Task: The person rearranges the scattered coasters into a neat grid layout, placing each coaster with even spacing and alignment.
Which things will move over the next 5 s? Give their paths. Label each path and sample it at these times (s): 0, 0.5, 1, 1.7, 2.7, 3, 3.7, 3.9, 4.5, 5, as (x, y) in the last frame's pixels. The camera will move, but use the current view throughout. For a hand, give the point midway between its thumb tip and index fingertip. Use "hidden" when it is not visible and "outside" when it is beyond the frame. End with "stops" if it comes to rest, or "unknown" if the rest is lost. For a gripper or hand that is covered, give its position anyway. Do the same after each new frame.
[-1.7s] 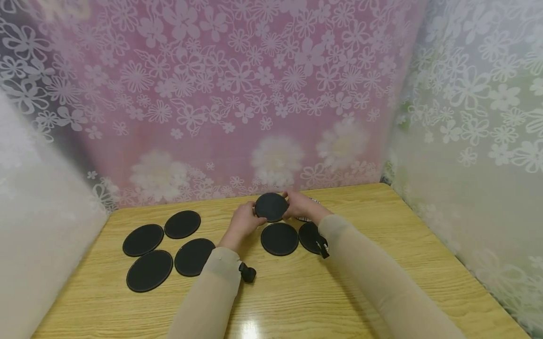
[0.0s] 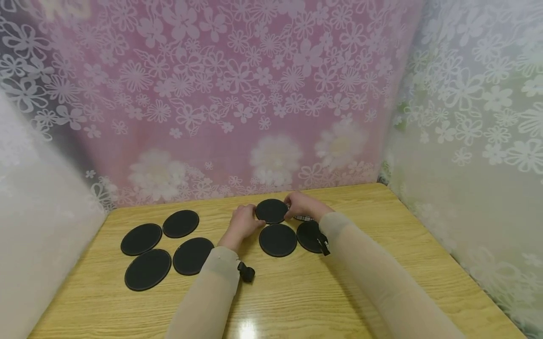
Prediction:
left hand: (267, 214) (265, 211) (248, 215) (217, 236) (198, 254) (195, 256) (191, 263) (190, 263) (192, 263) (194, 258)
right hand: (289, 210) (287, 206) (272, 211) (241, 236) (220, 251) (219, 252) (217, 258) (216, 258) (217, 256) (219, 252)

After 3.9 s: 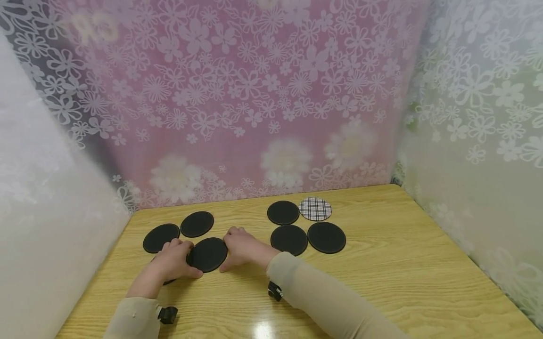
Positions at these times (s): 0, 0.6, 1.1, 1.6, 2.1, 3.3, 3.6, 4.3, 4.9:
round black coaster: (207, 255) (208, 255) (210, 251) (214, 248) (224, 239) (251, 236) stops
left hand: (205, 260) (206, 261) (208, 256) (212, 252) (222, 243) (247, 239) stops
right hand: (229, 256) (229, 255) (231, 251) (233, 246) (242, 237) (267, 236) stops

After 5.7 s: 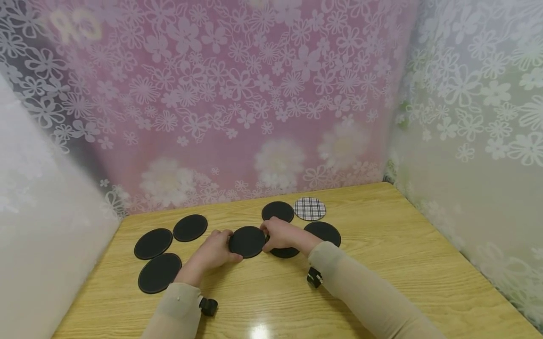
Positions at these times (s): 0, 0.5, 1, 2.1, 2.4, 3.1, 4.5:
round black coaster: (190, 228) (190, 228) (190, 228) (190, 228) (190, 228) (195, 229) (207, 232)
left hand: (244, 245) (239, 234) (224, 225) (193, 222) (193, 227) (196, 233) (206, 236)
right hand: (266, 240) (266, 234) (252, 222) (227, 222) (223, 225) (224, 230) (226, 233)

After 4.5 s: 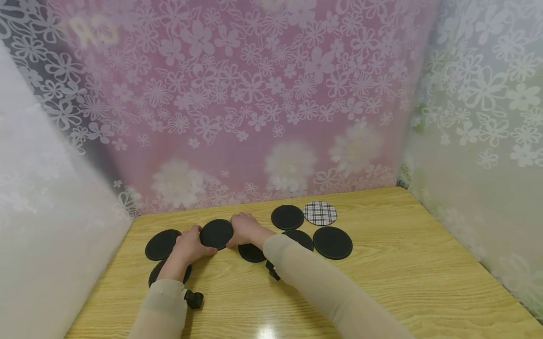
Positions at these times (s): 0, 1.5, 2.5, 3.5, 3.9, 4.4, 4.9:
round black coaster: (216, 234) (237, 219) (252, 216) stops
left hand: (215, 238) (235, 224) (249, 217) (250, 219) (251, 220) stops
right hand: (236, 235) (254, 220) (267, 216) (271, 216) stops

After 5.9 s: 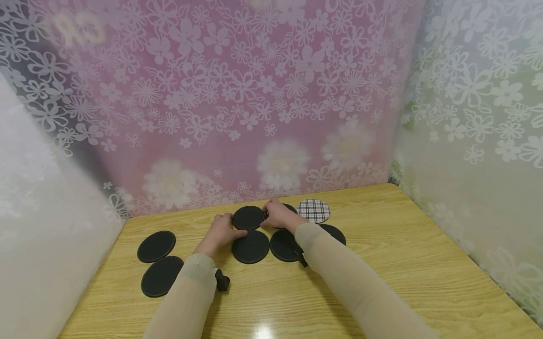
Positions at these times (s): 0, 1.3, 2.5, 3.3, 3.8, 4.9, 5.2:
left hand: (246, 223) (227, 224) (173, 252) (160, 270) (160, 277) (166, 280) (165, 281)
right hand: (267, 218) (250, 217) (204, 249) (187, 260) (188, 268) stops

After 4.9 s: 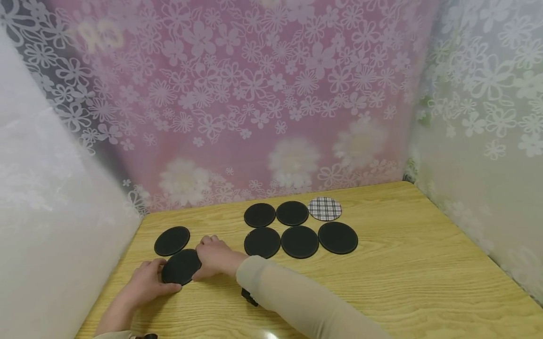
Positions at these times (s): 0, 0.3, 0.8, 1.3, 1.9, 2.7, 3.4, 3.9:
round black coaster: (181, 267) (180, 267) (181, 263) (188, 256) (209, 237) (221, 240) (224, 245) (225, 244)
left hand: (180, 273) (180, 275) (181, 270) (188, 261) (208, 242) (220, 245) (224, 248) (226, 249)
right hand: (202, 264) (203, 264) (205, 261) (210, 252) (227, 234) (239, 237) (243, 240) (245, 241)

